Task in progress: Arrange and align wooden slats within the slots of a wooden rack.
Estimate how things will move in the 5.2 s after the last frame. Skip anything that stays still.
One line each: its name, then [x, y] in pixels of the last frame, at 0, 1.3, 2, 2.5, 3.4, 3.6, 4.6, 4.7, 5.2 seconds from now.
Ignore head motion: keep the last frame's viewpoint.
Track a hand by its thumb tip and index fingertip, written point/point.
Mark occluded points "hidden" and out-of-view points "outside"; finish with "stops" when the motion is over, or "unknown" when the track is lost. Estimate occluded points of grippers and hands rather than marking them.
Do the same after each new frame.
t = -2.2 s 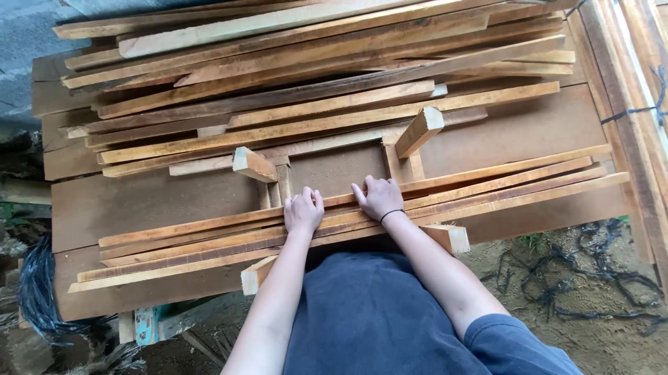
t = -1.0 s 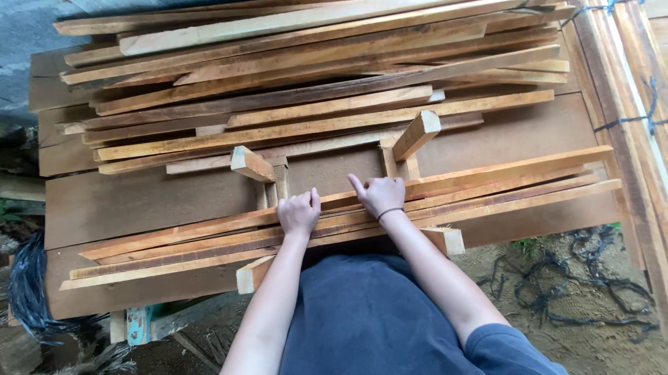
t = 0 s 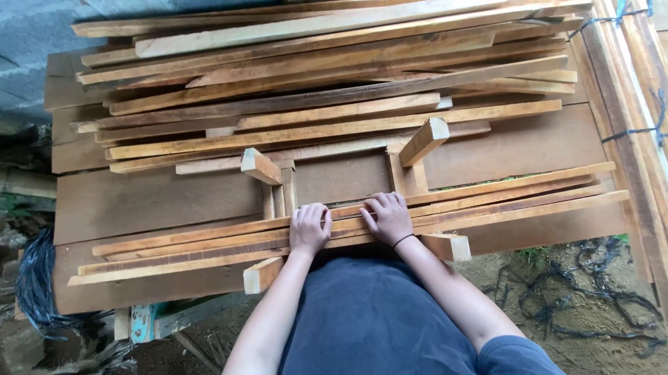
reddish-orange wooden slat: [350, 210] [350, 212] [345, 173] stops
pale wooden slat: [350, 241] [349, 240] [345, 200] [349, 203] [349, 205] [351, 206] [351, 243] [353, 245] [353, 235]
dark brown wooden slat: [344, 233] [344, 233] [340, 193] stops
orange wooden slat: [347, 224] [345, 223] [342, 184] stops
left hand: [330, 213]/[327, 212] [327, 252]/[329, 269] [308, 172]/[319, 190] [326, 233]/[317, 213] [317, 229]/[317, 208] [314, 231]/[317, 208] [320, 258]/[318, 244] [319, 259]/[317, 245] [332, 230]/[321, 237]
right hand: [362, 212]/[366, 203] [364, 248]/[355, 204] [361, 207]/[357, 168] [367, 232]/[371, 200] [370, 219]/[369, 205] [370, 223]/[370, 206] [384, 243]/[380, 227] [386, 246]/[382, 232] [364, 240]/[371, 228]

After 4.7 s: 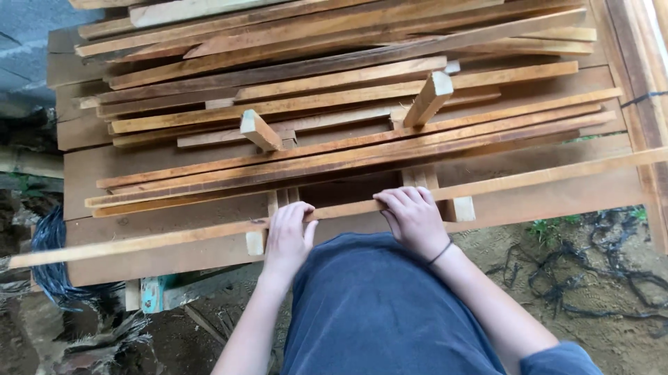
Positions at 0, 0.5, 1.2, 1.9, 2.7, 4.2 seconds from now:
golden-orange wooden slat: [347, 175] [347, 175] [347, 175] [347, 175] [341, 175] [332, 192]
left hand: [315, 224]/[313, 210] [331, 201]/[321, 210] [326, 218]/[319, 206] [324, 190]/[316, 197] [329, 194]/[326, 178] [329, 193]/[322, 195]
right hand: [382, 210]/[378, 195] [363, 211]/[371, 200] [372, 212]/[378, 196] [364, 184]/[370, 183] [365, 187]/[370, 173] [367, 185]/[374, 185]

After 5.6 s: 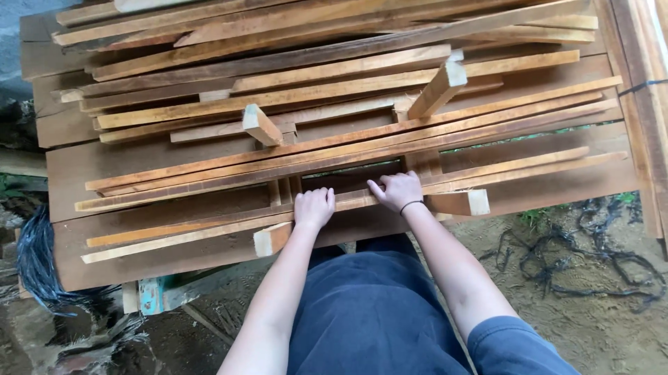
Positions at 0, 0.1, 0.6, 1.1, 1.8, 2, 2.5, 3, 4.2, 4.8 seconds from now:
dark brown wooden slat: [344, 160] [344, 160] [344, 160] [347, 168] [348, 189] [347, 188] [349, 189] [349, 189] [346, 193] [346, 195]
left hand: [330, 191]/[325, 200] [331, 191]/[325, 200] [329, 186]/[324, 166] [328, 180]/[323, 168] [324, 181]/[320, 185] [326, 181]/[320, 188] [324, 180]/[319, 196] [326, 181]/[319, 188] [334, 192]/[325, 188] [332, 195]/[323, 176]
right hand: [371, 184]/[385, 189] [372, 185]/[386, 190] [370, 178]/[380, 154] [379, 169]/[383, 157] [368, 182]/[377, 174] [369, 181]/[378, 173] [365, 181]/[377, 181] [363, 181]/[380, 176] [371, 186]/[377, 179] [372, 186]/[379, 162]

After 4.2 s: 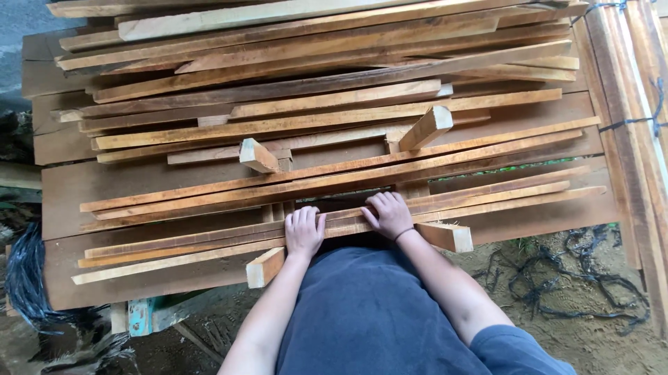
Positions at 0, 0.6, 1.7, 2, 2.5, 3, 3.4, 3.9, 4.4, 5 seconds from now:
weathered tan wooden slat: [338, 189] [338, 189] [340, 201] [339, 201] [338, 200] [339, 200] [339, 203] stops
orange wooden slat: [338, 179] [338, 179] [338, 179] [338, 179] [338, 179] [338, 179] [338, 179] [338, 179] [338, 190] [350, 234]
left hand: [326, 215]/[317, 210] [325, 217]/[316, 198] [325, 201]/[311, 202] [325, 204]/[312, 196] [323, 200]/[314, 202] [323, 201]/[312, 200] [326, 204]/[315, 207] [325, 203]/[316, 207] [322, 200]/[319, 188] [327, 248]/[326, 231]
right hand: [362, 210]/[368, 202] [364, 209]/[371, 187] [359, 203]/[373, 190] [360, 206]/[372, 186] [360, 198]/[372, 190] [359, 195]/[368, 189] [357, 204]/[367, 196] [358, 204]/[364, 195] [369, 189]/[366, 179] [391, 236]/[391, 217]

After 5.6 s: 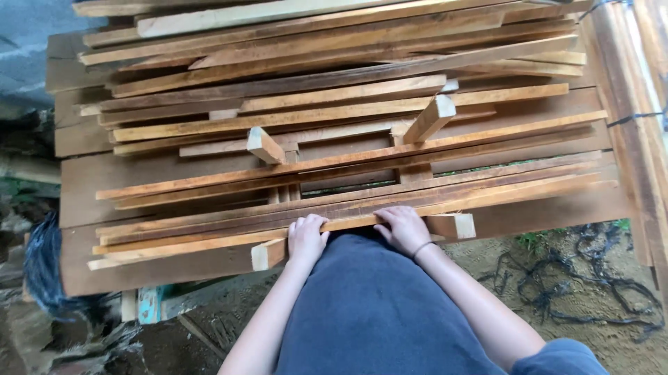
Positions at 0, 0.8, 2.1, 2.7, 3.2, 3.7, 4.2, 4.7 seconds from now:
light honey wooden slat: [350, 170] [350, 170] [344, 181] [346, 194] [347, 206] [348, 206] [350, 206] [353, 205]
left hand: [326, 235]/[326, 223] [329, 190]/[321, 177] [338, 196]/[316, 181] [330, 195]/[320, 199] [331, 212]/[321, 208] [331, 200]/[322, 206] stops
right hand: [378, 227]/[377, 213] [363, 187]/[366, 177] [356, 191]/[369, 172] [359, 192]/[370, 189] [365, 210]/[372, 196] [359, 202]/[376, 198] [362, 202]/[370, 195] [362, 202]/[370, 194]

